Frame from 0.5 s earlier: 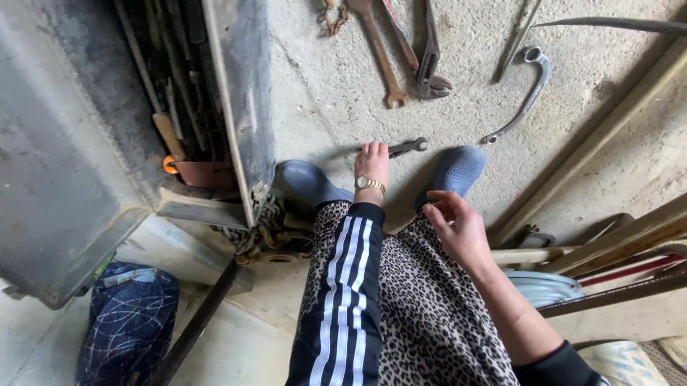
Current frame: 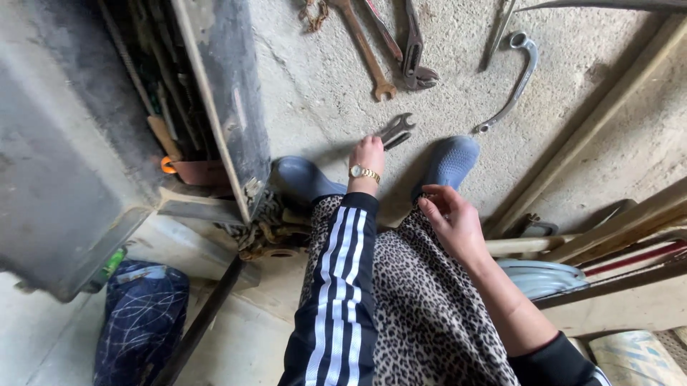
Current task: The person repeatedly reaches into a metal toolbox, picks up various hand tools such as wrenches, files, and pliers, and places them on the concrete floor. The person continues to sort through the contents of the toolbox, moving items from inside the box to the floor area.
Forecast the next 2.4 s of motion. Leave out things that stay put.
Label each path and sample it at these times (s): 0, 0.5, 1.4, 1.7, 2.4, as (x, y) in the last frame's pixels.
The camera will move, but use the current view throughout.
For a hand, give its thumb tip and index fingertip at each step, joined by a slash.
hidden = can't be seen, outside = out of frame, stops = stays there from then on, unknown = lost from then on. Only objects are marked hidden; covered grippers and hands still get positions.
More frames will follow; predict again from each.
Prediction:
dark open-end wrench: (386, 133) (404, 166) (449, 318) (395, 353) (177, 291)
left hand: (377, 144)/(375, 142) (400, 188)/(393, 180) outside/(409, 358) outside (174, 328)/(170, 313)
right hand: (422, 202)/(425, 191) (429, 208)/(426, 198) (452, 295)/(457, 287) (406, 315)/(417, 300) (175, 298)/(206, 274)

